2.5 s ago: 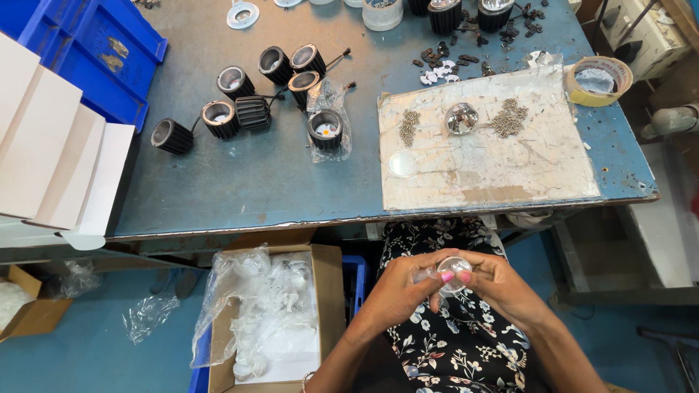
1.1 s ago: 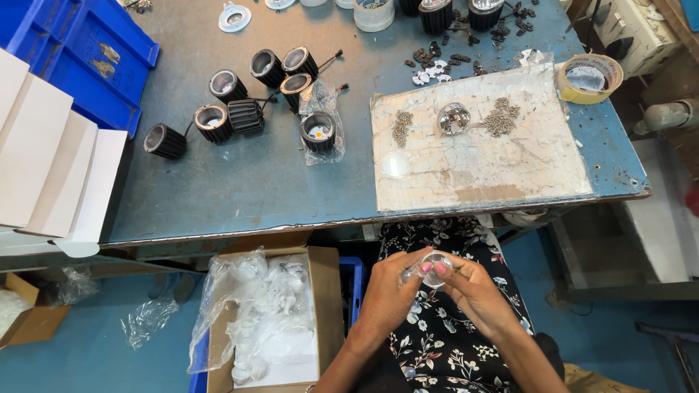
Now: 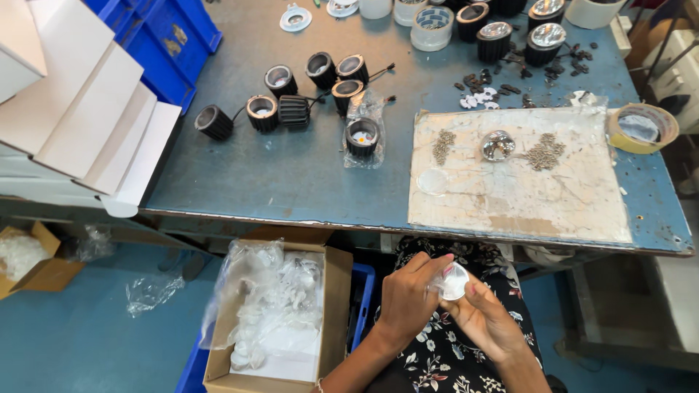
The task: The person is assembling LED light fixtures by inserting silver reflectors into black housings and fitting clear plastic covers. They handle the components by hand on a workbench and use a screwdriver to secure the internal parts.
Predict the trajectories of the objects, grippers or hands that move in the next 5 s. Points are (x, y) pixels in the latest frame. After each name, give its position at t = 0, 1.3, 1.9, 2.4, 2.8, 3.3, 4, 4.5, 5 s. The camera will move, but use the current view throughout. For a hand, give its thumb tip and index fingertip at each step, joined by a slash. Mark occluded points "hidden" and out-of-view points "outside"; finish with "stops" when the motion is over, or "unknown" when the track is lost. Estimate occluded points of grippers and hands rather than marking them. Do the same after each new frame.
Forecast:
silver reflector: (453, 282) (484, 249) (473, 257) (476, 258) (472, 260) (469, 262) (477, 264) (535, 274) (598, 318)
black LED housing with wire: (214, 122) (214, 122) (214, 122) (214, 122) (214, 122) (214, 122) (214, 122) (200, 119) (162, 118)
left hand: (435, 280)/(448, 254) (316, 306)/(334, 332) (283, 299)/(285, 299) (250, 304)/(237, 307) (259, 291)/(243, 299) (279, 290)/(271, 286) (310, 374)/(304, 375) (216, 117)/(171, 123) (179, 93)/(138, 118)
right hand: (469, 283)/(445, 266) (504, 251)/(482, 248) (492, 257)/(471, 255) (495, 258)/(474, 256) (491, 257)/(470, 256) (486, 257)/(467, 258) (494, 265)/(475, 248) (553, 276)/(540, 258) (624, 317)/(616, 312)

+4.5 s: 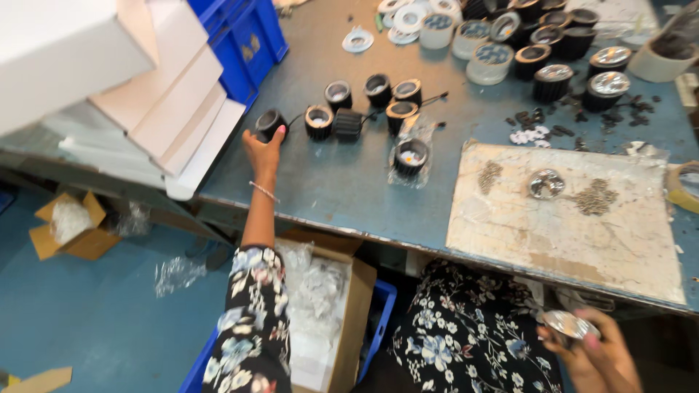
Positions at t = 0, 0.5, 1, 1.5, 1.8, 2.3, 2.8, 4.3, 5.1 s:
silver reflector: (569, 326) (634, 389) (602, 349) (589, 300) (547, 262) (541, 258) (541, 257) (535, 254) (533, 258)
black LED housing with wire: (271, 126) (254, 117) (551, 229) (580, 243) (572, 243) (571, 239) (567, 239) (557, 232) (563, 252)
left hand: (285, 125)/(245, 125) (261, 101)/(224, 117) (529, 268)/(506, 210) (555, 284)/(546, 234) (544, 284)/(544, 234) (542, 283)/(544, 234) (541, 284)/(542, 234) (539, 283)/(539, 231) (551, 287)/(538, 235)
right hand: (589, 332)/(576, 311) outside/(655, 387) (594, 363)/(597, 326) (577, 319)/(596, 277) (533, 281)/(558, 243) (530, 275)/(552, 241) (527, 273)/(557, 241) (533, 271)/(549, 238) (632, 246)/(616, 241)

